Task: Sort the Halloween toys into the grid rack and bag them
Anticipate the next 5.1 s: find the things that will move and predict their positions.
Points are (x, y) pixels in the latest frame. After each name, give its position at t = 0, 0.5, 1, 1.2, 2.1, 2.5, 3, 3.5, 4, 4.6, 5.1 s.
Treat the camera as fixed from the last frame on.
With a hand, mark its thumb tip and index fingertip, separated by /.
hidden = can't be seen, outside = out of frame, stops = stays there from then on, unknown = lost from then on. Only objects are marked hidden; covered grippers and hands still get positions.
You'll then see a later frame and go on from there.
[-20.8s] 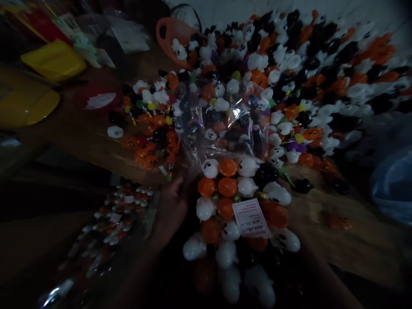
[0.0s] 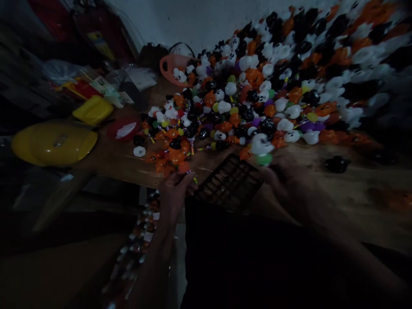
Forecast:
black grid rack: (229, 185) (231, 193) (265, 182) (268, 183) (270, 184) (273, 188) (271, 186) (270, 183) (270, 187) (269, 183) (272, 189)
orange pumpkin stick toy: (184, 167) (185, 184) (244, 187) (217, 154) (220, 154) (221, 164) (222, 172) (226, 167) (222, 172) (225, 172) (224, 179)
white ghost stick toy with green collar: (261, 148) (218, 159) (255, 155) (259, 158) (258, 156) (258, 156) (258, 156) (258, 157) (259, 158) (263, 155) (241, 159)
left hand: (194, 173)/(192, 175) (200, 194)/(201, 191) (246, 200)/(246, 199) (228, 165)/(225, 163) (232, 169)/(228, 167) (235, 179)/(232, 177) (232, 181)/(229, 179) (234, 181)/(232, 180) (231, 185)/(231, 181) (232, 184)/(230, 181) (231, 188)/(226, 183)
right hand: (263, 169)/(263, 170) (227, 170)/(222, 170) (250, 175)/(248, 177) (258, 179)/(255, 182) (260, 179)/(260, 183) (261, 179)/(261, 184) (260, 178)/(259, 181) (259, 179)/(256, 179) (260, 179)/(259, 182) (261, 177)/(257, 175) (237, 175)/(235, 176)

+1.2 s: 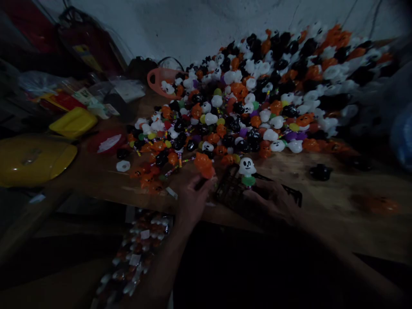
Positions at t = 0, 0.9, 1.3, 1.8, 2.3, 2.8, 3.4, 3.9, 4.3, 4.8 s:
orange pumpkin stick toy: (205, 167) (207, 166) (209, 177) (210, 184) (215, 180) (211, 185) (214, 185) (214, 192) (217, 192) (219, 191)
white ghost stick toy with green collar: (247, 169) (246, 167) (246, 167) (246, 167) (246, 168) (247, 169) (251, 166) (229, 171) (230, 175) (226, 178)
left hand: (216, 179)/(213, 175) (221, 182)/(217, 180) (223, 193)/(221, 190) (221, 194)/(219, 192) (224, 195)/(222, 192) (221, 199)/(221, 194) (222, 198)/(220, 193) (221, 202)/(216, 196) (221, 203)/(216, 198) (222, 199)/(218, 190)
right hand: (247, 192)/(244, 194) (248, 192)/(249, 195) (250, 192)/(251, 196) (249, 190)/(248, 193) (248, 191)/(245, 191) (249, 192)/(249, 194) (250, 190)/(246, 187) (226, 188)/(224, 188) (226, 189)/(224, 187) (225, 193)/(221, 193)

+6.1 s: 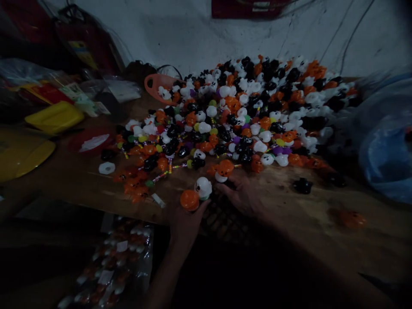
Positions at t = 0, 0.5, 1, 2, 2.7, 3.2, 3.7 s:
black grid rack: (232, 221) (229, 223) (231, 220) (227, 211) (242, 211) (241, 213) (234, 215)
orange pumpkin stick toy with white collar: (224, 170) (219, 180) (217, 175) (214, 180) (205, 177) (210, 172) (209, 173)
black stick toy with yellow collar: (198, 163) (198, 163) (198, 163) hidden (225, 176) (233, 167) (218, 168)
left hand: (207, 199)/(197, 199) (200, 206)/(191, 195) (222, 182)/(218, 159) (215, 186)/(217, 172) (211, 182)/(203, 162) (217, 173)/(218, 169) (216, 175)/(216, 158)

